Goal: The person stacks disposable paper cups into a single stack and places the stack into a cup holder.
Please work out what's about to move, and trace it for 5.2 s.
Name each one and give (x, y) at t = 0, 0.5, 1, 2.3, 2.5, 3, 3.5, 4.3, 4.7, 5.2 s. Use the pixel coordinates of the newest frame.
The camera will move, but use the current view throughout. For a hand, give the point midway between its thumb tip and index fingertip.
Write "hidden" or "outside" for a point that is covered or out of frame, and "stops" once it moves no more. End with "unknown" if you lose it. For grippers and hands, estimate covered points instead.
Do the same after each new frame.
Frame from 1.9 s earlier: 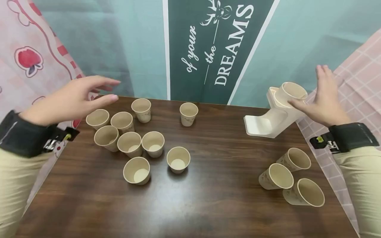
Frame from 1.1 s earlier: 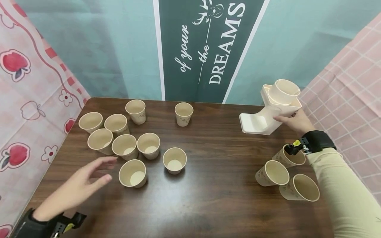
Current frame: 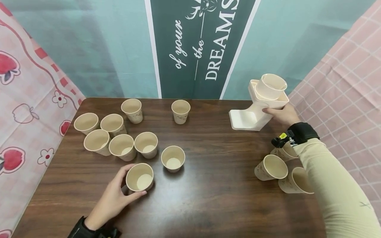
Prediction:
white plastic cup holder: (261, 106) (247, 111) (241, 119) (237, 123) stops
beige paper cup: (140, 178) (159, 184) (174, 187) (202, 174) (202, 174) (202, 173) (201, 173) (201, 173) (201, 173) hidden
beige paper cup: (271, 169) (271, 169) (271, 169) (271, 169) (271, 169) (271, 169) (271, 169) (271, 169) (262, 167) (256, 162)
left hand: (144, 180) (164, 189) (178, 191) (207, 177) stops
right hand: (274, 105) (258, 111) (251, 120) (247, 123) (247, 123) (270, 128) (280, 150) (275, 167) (274, 166) (272, 160)

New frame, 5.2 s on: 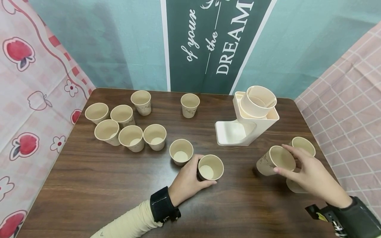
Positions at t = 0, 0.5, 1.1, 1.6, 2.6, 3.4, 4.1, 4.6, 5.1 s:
beige paper cup: (276, 161) (263, 157) (229, 159) (218, 162) (211, 166) stops
right hand: (285, 159) (271, 155) (235, 157) (223, 162) (215, 168) (215, 168) (214, 169) (214, 168) (223, 166)

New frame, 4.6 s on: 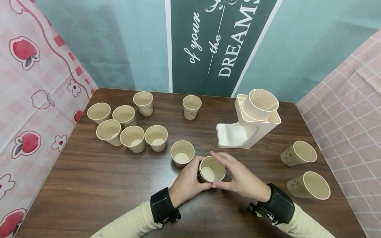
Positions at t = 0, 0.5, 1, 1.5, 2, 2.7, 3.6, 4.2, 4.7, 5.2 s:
beige paper cup: (309, 186) (309, 186) (309, 186) (309, 186) (309, 186) (309, 186) (307, 186) (305, 185) (304, 182) (299, 175)
right hand: (215, 170) (224, 168) (260, 170) (313, 171) (335, 173) (321, 180) (320, 184) (320, 182) (318, 179) (314, 173)

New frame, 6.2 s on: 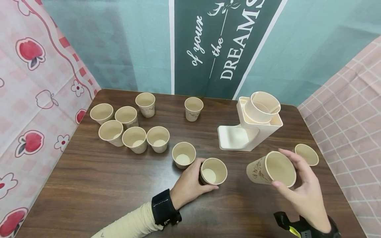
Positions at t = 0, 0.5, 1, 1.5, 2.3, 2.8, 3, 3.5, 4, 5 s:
beige paper cup: (272, 169) (246, 167) (229, 166) (221, 168) (215, 170) stops
right hand: (283, 168) (253, 166) (234, 165) (223, 167) (216, 171) (215, 171) (215, 171) (216, 172) (216, 172) (240, 161)

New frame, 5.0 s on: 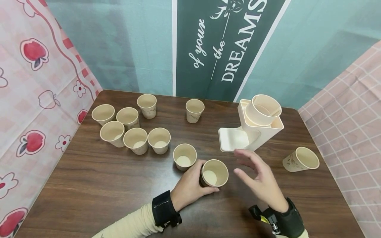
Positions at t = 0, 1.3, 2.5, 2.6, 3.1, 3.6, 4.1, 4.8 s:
beige paper cup: (301, 159) (301, 159) (301, 159) (299, 160) (300, 160) (297, 161) (296, 160) (288, 157)
right hand: (241, 163) (328, 156) (316, 160) (316, 161) (316, 160) (314, 159) (314, 158) (304, 154)

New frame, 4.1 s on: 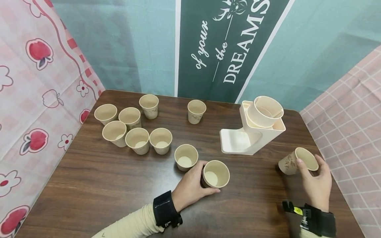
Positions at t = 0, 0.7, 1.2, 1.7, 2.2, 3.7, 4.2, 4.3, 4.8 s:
beige paper cup: (298, 161) (290, 158) (281, 159) (268, 160) (252, 164) (222, 169) (218, 171) stops
right hand: (316, 160) (306, 156) (295, 158) (282, 160) (263, 164) (228, 170) (223, 171) stops

